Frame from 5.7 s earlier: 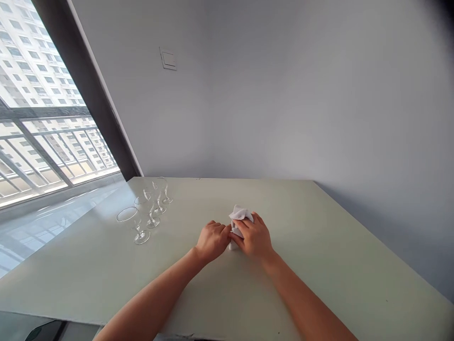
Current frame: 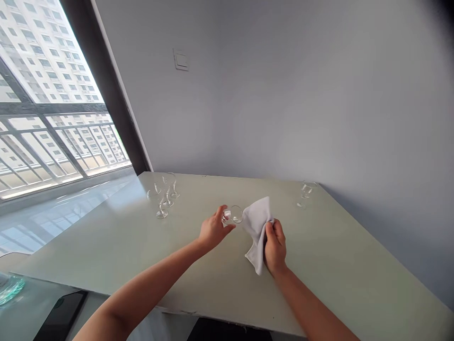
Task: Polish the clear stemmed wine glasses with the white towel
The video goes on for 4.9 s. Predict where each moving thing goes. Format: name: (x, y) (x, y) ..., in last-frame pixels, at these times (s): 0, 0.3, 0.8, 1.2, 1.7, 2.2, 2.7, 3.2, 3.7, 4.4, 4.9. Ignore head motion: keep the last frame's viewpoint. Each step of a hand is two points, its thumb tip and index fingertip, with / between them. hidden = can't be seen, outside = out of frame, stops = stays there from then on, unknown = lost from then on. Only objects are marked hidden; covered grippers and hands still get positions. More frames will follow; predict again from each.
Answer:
white towel: (257, 231) (242, 244) (239, 248) (246, 257) (244, 249) (244, 246) (239, 250) (253, 229) (247, 221) (241, 237) (245, 245)
clear stemmed wine glass: (230, 217) (236, 220) (243, 226) (239, 233) (239, 231) (241, 227) (238, 225) (235, 227) (238, 227) (245, 215) (257, 212)
left hand: (230, 225)/(226, 209) (232, 225)/(233, 211) (235, 226)/(239, 217) (237, 234)/(236, 234) (234, 232)/(234, 234) (235, 228)/(236, 225) (231, 224)/(234, 221) (231, 230)/(230, 234) (234, 230)/(232, 236) (236, 228)/(242, 222) (242, 237)/(246, 228)
right hand: (266, 224)/(262, 227) (242, 235)/(241, 217) (246, 233)/(239, 226) (246, 243)/(240, 235) (246, 241)/(240, 232) (246, 238)/(240, 228) (242, 236)/(238, 230) (266, 228)/(250, 218) (238, 234)/(234, 222) (261, 220)/(244, 218) (251, 222)/(247, 225)

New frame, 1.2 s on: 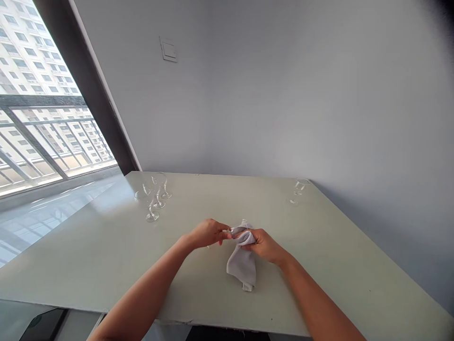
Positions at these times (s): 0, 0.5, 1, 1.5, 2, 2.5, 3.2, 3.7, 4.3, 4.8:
white towel: (243, 259) (240, 250) (241, 247) (235, 251) (250, 229) (243, 221) (237, 239) (241, 247) (241, 258) (237, 261)
clear stemmed wine glass: (236, 234) (235, 232) (237, 227) (234, 226) (231, 228) (234, 227) (241, 215) (253, 212) (232, 219) (230, 218)
left hand: (233, 235)/(232, 234) (230, 233)/(230, 235) (230, 229)/(232, 225) (226, 225)/(229, 221) (227, 231)/(226, 235) (230, 231)/(228, 237) (231, 228)/(238, 222) (238, 238)/(242, 228) (238, 234)/(234, 215) (237, 231)/(231, 215)
right hand: (243, 244)/(236, 236) (242, 242)/(235, 233) (242, 238)/(236, 229) (238, 237)/(234, 230) (262, 226)/(246, 218) (234, 234)/(230, 222) (257, 220)/(240, 218) (248, 222)/(243, 226) (236, 239)/(235, 244) (236, 241)/(235, 244)

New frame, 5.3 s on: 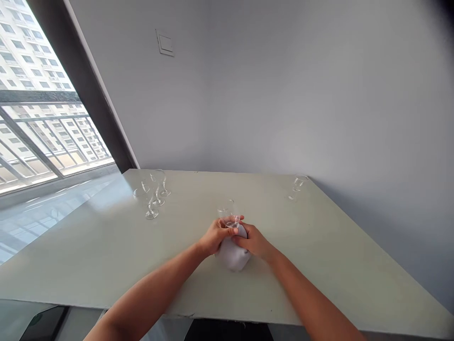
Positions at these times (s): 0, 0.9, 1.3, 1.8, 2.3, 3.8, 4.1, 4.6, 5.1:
white towel: (234, 251) (234, 247) (230, 251) (231, 253) (231, 253) (231, 253) (231, 257) (230, 243) (245, 225)
clear stemmed wine glass: (229, 217) (219, 216) (205, 202) (224, 198) (233, 198) (280, 187) stops
clear stemmed wine glass: (146, 201) (146, 201) (146, 201) (146, 201) (146, 201) (146, 201) (139, 198) (141, 197) (178, 191)
left hand: (238, 231)/(242, 224) (233, 220)/(231, 218) (218, 207)/(217, 205) (222, 211)/(218, 204) (229, 217)/(235, 221) (177, 197)/(170, 196) (151, 203)/(140, 204) (155, 202)/(137, 201) (181, 197)/(178, 191)
right hand: (234, 238)/(231, 234) (235, 228)/(233, 230) (234, 227)/(234, 225) (225, 208)/(225, 213) (230, 205)/(229, 206) (246, 217)/(245, 220) (226, 235)/(231, 243) (233, 226)/(239, 230) (253, 209)/(256, 209)

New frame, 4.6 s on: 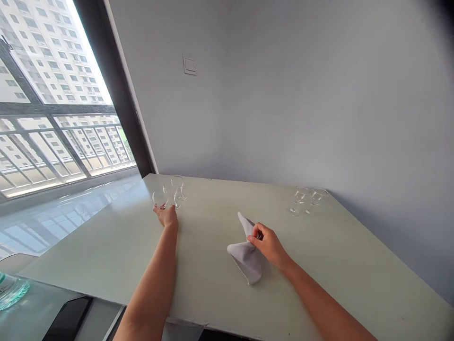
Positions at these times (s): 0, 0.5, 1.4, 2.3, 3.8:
white towel: (245, 254) (262, 236) (240, 229) (240, 243) (247, 234)
clear stemmed wine glass: (162, 201) (196, 197) (233, 223) (230, 220) (243, 227)
left hand: (173, 206)/(157, 204) (198, 203)/(195, 197) (233, 227)/(233, 215) (231, 226)/(229, 215) (236, 232)/(243, 222)
right hand: (249, 237)/(255, 241) (270, 221)/(273, 221) (242, 234)/(238, 232) (241, 231)/(240, 225) (242, 239)/(238, 239)

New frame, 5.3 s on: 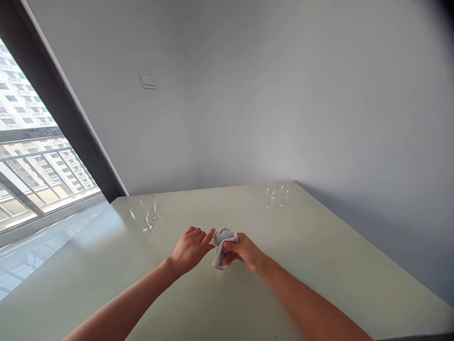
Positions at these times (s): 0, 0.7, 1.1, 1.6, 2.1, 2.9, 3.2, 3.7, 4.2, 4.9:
white towel: (223, 244) (223, 246) (222, 241) (224, 237) (216, 234) (221, 229) (224, 222) (223, 226) (219, 248) (223, 235)
clear stemmed wine glass: (217, 239) (214, 242) (215, 237) (207, 243) (206, 235) (214, 239) (215, 227) (218, 213) (212, 226) (208, 230)
left hand: (212, 245)/(214, 233) (209, 247)/(213, 240) (207, 240)/(212, 231) (203, 249)/(207, 253) (203, 238)/(206, 237) (213, 246)/(214, 239) (212, 231)/(213, 224) (214, 229)/(214, 214) (218, 230)/(217, 218) (213, 225)/(207, 221)
right hand: (223, 244)/(220, 250) (220, 258)/(221, 261) (220, 250)/(217, 253) (230, 243)/(224, 243) (219, 249)/(210, 235) (218, 218)/(220, 229) (230, 212)/(228, 216) (222, 225)/(219, 222) (219, 235)/(215, 240) (222, 235)/(220, 236)

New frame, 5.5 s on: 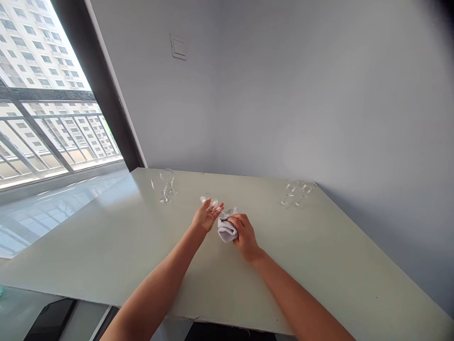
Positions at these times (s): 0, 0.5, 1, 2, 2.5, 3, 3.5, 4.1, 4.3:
white towel: (227, 228) (222, 243) (222, 243) (222, 243) (217, 241) (236, 227) (257, 220) (234, 228) (234, 229)
clear stemmed wine glass: (213, 206) (223, 201) (270, 198) (276, 193) stops
clear stemmed wine glass: (160, 188) (160, 188) (160, 188) (160, 188) (159, 191) (176, 192) (222, 206) (229, 218) (231, 217)
left hand: (211, 198)/(210, 201) (227, 204)/(217, 193) (242, 225)/(239, 212) (207, 200)/(207, 195) (169, 192)/(150, 196) (183, 193)/(176, 190) (225, 212)/(217, 198) (233, 226)/(229, 209) (231, 226)/(228, 209)
right hand: (232, 229)/(225, 221) (232, 220)/(231, 214) (265, 205)/(263, 204) (259, 211)/(258, 209) (219, 243)/(224, 248) (244, 212)/(240, 220) (254, 210)/(257, 208) (235, 223)/(236, 229) (236, 227)/(230, 222)

